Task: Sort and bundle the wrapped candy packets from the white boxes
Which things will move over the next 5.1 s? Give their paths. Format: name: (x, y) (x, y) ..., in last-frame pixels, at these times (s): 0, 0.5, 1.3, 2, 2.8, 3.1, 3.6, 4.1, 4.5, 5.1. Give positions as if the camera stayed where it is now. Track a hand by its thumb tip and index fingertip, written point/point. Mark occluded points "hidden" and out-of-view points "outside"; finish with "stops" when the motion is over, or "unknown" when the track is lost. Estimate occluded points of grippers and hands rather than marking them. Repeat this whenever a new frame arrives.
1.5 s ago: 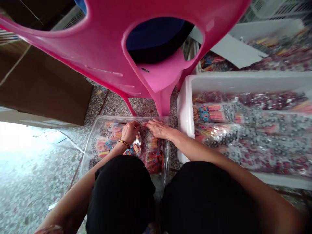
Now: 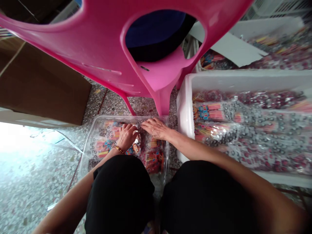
left hand: (137, 132)/(138, 132) (141, 131)/(143, 130) (141, 134)/(144, 131) (143, 136)/(145, 129) (143, 136)/(145, 131) (143, 136)/(146, 132) (145, 135)/(150, 132) (147, 134)/(153, 131) (146, 141)/(151, 135) (146, 135)/(148, 134)
right hand: (150, 131)/(142, 129) (152, 127)/(146, 128) (154, 128)/(147, 129) (152, 127)/(149, 129) (155, 129)/(148, 130) (155, 129)/(152, 131) (157, 127)/(154, 130) (158, 127)/(152, 128) (156, 128)/(148, 129) (157, 129)/(155, 132)

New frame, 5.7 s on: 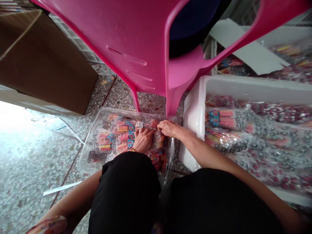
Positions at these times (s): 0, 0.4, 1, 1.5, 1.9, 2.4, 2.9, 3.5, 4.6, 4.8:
left hand: (152, 136)/(154, 132) (150, 134)/(152, 132) (147, 129)/(148, 129) (145, 125)/(146, 127) (147, 127)/(147, 130) (148, 126)/(147, 128) (148, 129)/(147, 129) (147, 130)/(148, 132) (150, 131)/(151, 130) (151, 138)/(154, 132)
right hand: (163, 129)/(160, 133) (163, 129)/(158, 130) (159, 128)/(148, 122) (160, 127)/(154, 127) (160, 127)/(156, 128) (160, 127)/(156, 128) (161, 127)/(156, 128) (159, 129)/(149, 126) (160, 126)/(150, 122) (159, 126)/(155, 127)

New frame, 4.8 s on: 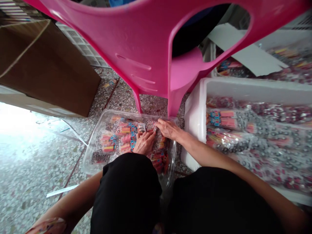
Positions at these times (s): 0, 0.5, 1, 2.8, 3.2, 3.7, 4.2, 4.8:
left hand: (154, 139)/(156, 133) (152, 129)/(152, 131) (152, 131)/(154, 130) (150, 124)/(154, 125) (148, 131)/(145, 133) (147, 124)/(146, 125) (151, 122)/(151, 123) (148, 122)/(151, 118)

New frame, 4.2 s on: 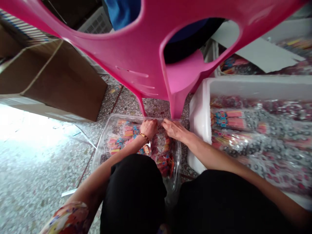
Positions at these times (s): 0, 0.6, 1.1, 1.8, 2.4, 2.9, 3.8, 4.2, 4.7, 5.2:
left hand: (154, 124)/(154, 126) (151, 125)/(154, 120) (147, 127)/(148, 127) (151, 120)/(152, 123) (147, 123)/(147, 125) (150, 125)/(148, 128) (148, 125)/(149, 126) (153, 127)/(151, 126) (147, 128)/(149, 128) (148, 126)/(149, 126)
right hand: (167, 126)/(163, 128) (164, 130)/(156, 126) (165, 129)/(159, 129) stops

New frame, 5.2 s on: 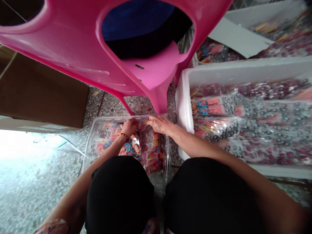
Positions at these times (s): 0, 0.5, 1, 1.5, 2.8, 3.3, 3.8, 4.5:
left hand: (137, 125)/(138, 125) (141, 121)/(142, 123) (138, 122)/(140, 119) (129, 122)/(133, 121) unknown

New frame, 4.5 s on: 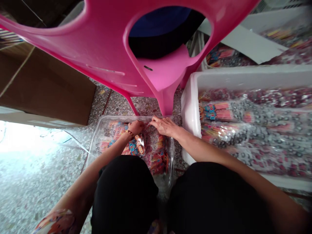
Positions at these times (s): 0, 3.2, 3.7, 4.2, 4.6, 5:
stack of wrapped candy packets: (145, 132) (158, 130) stops
left hand: (143, 127)/(144, 128) (173, 125)/(172, 125) (157, 129)/(148, 130) (225, 128)/(206, 138) (227, 106)/(221, 109) (211, 114)/(207, 114)
right hand: (159, 125)/(151, 125) outside/(305, 198) (276, 114)/(267, 115) (249, 102)/(244, 104) (245, 110)/(239, 111) (243, 110)/(232, 105)

